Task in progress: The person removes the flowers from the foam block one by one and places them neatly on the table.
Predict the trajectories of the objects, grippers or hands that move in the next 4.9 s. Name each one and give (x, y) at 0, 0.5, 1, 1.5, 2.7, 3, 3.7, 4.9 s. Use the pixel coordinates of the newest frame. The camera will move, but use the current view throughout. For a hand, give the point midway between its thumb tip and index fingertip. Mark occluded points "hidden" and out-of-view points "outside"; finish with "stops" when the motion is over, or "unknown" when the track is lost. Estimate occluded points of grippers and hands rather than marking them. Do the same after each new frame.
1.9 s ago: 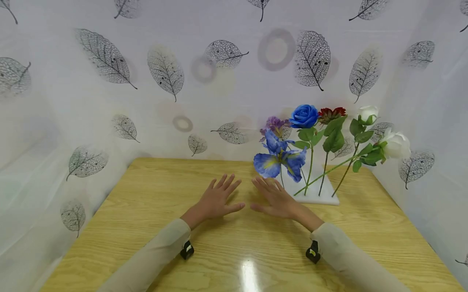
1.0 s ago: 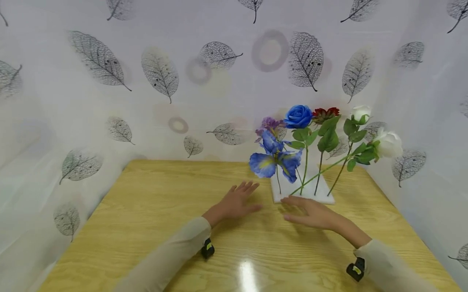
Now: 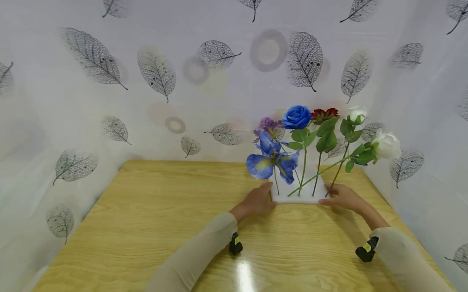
white foam block: (299, 186) (293, 186) (276, 186) (254, 185) (217, 184) (210, 184) stops
small white rose with dark leaves: (347, 148) (339, 147) (323, 149) (297, 150) (254, 148) (247, 147) (245, 147) (249, 147)
red flower with green leaves: (321, 149) (318, 150) (305, 151) (288, 152) (252, 154) (245, 155) stops
large white rose with green stem: (350, 157) (345, 157) (323, 158) (297, 159) (249, 157) (241, 156) stops
left hand: (274, 192) (269, 195) (251, 196) (229, 198) (190, 198) (184, 196) (185, 191) unknown
right hand: (321, 193) (317, 194) (301, 195) (278, 196) (240, 198) (234, 197) (235, 192) (237, 181)

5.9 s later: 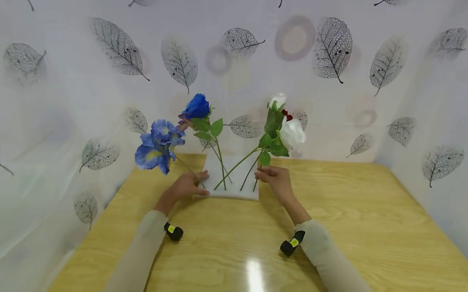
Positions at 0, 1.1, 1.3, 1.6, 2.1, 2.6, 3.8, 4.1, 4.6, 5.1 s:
small white rose with dark leaves: (268, 140) (271, 137) (271, 138) (278, 135) (298, 134) (306, 141) (307, 174) (303, 178) (290, 182) (285, 182)
right hand: (257, 171) (260, 167) (261, 168) (267, 166) (286, 165) (299, 172) (311, 204) (307, 209) (296, 212) (292, 212)

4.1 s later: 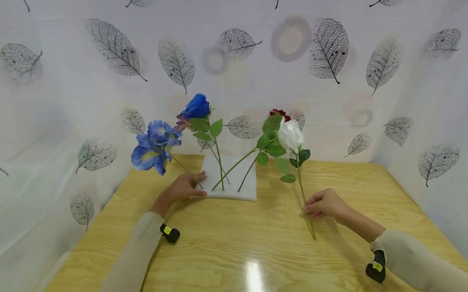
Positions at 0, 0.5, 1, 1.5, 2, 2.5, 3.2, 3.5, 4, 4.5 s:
small white rose with dark leaves: (300, 178) (288, 182) (282, 183) (281, 183) (280, 183) (279, 183) (279, 184) (281, 166) stops
right hand: (304, 209) (293, 212) (289, 212) (288, 212) (287, 212) (284, 213) (285, 211) (284, 210) (274, 188) (263, 169)

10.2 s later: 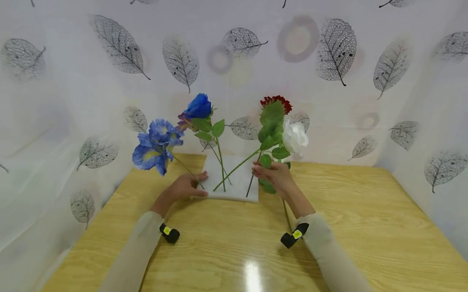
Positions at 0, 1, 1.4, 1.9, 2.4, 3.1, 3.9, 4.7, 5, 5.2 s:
red flower with green leaves: (263, 144) (280, 165) (296, 174) (308, 184) (311, 188) (306, 191) stops
right hand: (255, 166) (285, 186) (301, 196) (313, 204) (316, 205) (311, 207) (307, 207) (307, 198) (293, 186) (280, 180)

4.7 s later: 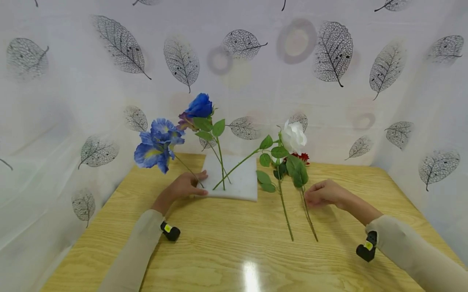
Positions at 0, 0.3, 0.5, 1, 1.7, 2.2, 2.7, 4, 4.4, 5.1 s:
large white rose with green stem: (260, 148) (260, 148) (260, 148) (260, 148) (258, 148) (258, 147) (260, 147) (260, 147) (269, 142) (269, 143)
right hand: (305, 196) (292, 185) (279, 179) (244, 176) (229, 170) (229, 170) (229, 170) (230, 170) (237, 164) (250, 170)

